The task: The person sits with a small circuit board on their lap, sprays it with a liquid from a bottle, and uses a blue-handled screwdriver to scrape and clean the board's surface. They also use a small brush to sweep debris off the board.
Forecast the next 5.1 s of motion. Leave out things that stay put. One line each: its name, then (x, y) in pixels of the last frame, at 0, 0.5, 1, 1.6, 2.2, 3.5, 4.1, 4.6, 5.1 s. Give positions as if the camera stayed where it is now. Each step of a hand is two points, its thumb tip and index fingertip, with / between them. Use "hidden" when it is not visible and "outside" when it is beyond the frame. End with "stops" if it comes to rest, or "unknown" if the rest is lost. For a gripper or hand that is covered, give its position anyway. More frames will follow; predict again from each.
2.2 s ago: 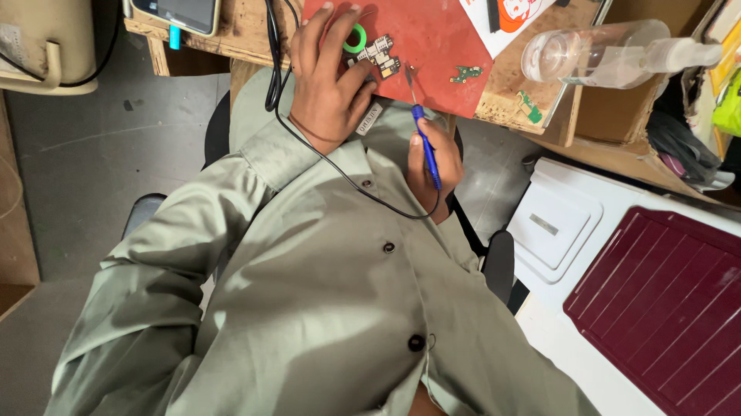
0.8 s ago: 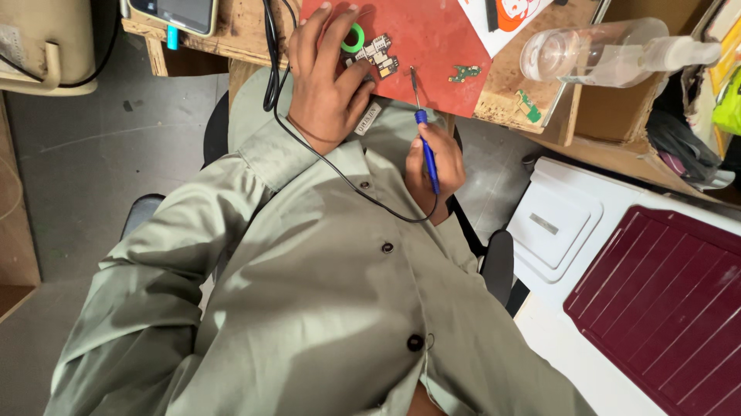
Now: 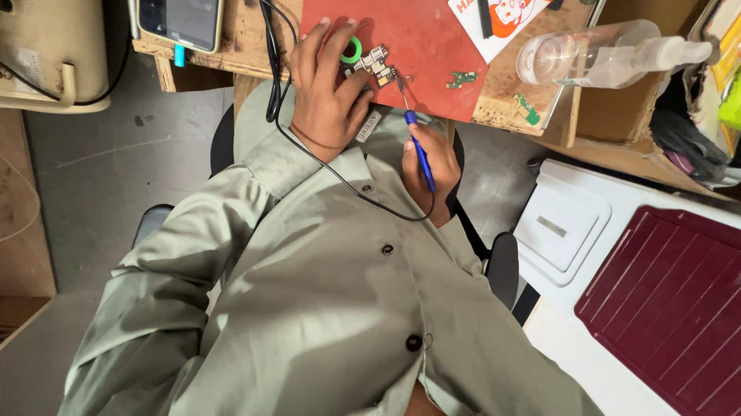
blue-handled soldering iron: (417, 138) (420, 140) (458, 109) (429, 125) (420, 129) (419, 126) (434, 121) (424, 128) (424, 125)
left hand: (366, 95)/(361, 80) (367, 95)/(361, 79) (367, 94)/(359, 79) (364, 93)/(358, 78) (363, 95)/(357, 77) (363, 97)/(358, 79) (362, 96)/(357, 77) (366, 77)/(338, 37) (342, 67)/(338, 29)
right hand: (410, 143)/(415, 126) (413, 144)/(417, 129) (414, 174)/(453, 102) (420, 137)/(431, 128) (410, 132)/(417, 116) (414, 128)/(416, 115) (425, 125)/(430, 112) (418, 129)/(422, 117) (417, 128)/(423, 115)

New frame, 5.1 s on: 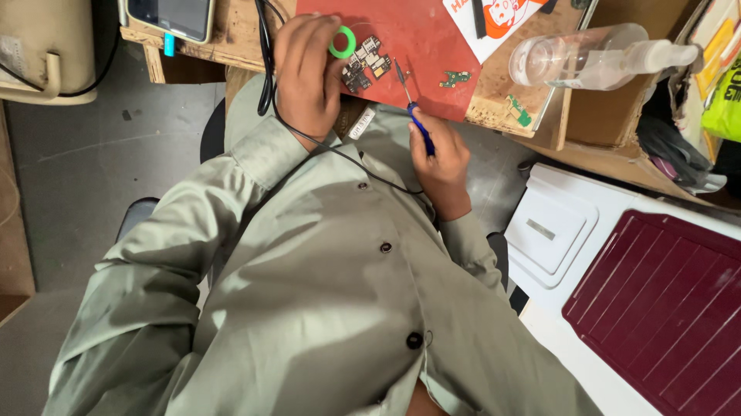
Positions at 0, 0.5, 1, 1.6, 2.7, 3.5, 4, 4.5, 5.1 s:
green solder wire spool: (342, 43) (370, 71) (369, 72) (370, 70) (372, 75) (372, 76) (370, 73) (371, 72) (362, 64)
left hand: (338, 62)/(335, 23) (363, 83)/(372, 52) (366, 82)/(373, 53) (365, 84)/(371, 48) (368, 91)/(370, 57) (369, 92)/(370, 59) (367, 89)/(368, 55) (367, 89)/(368, 55) (357, 83)/(355, 47)

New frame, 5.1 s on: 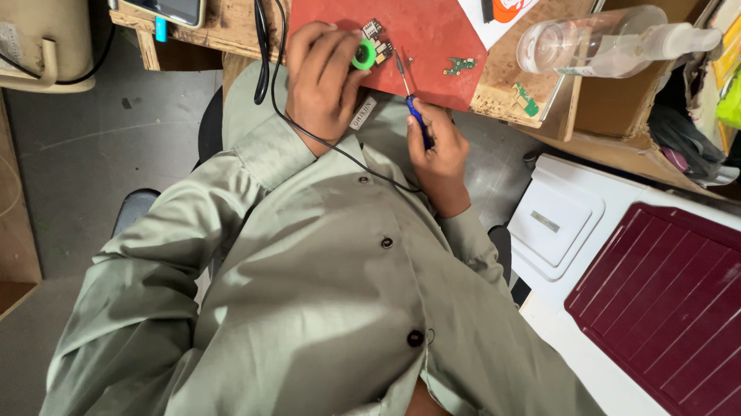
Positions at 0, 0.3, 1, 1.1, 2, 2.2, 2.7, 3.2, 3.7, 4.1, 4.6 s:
green solder wire spool: (364, 54) (345, 36) (339, 31) stops
black circuit board with silver shields: (375, 42) (375, 42) (366, 46) (366, 46) (364, 44) (364, 46) stops
left hand: (359, 74)/(357, 37) (341, 58)/(338, 18) (360, 78)/(363, 64) (363, 81)/(362, 67) stops

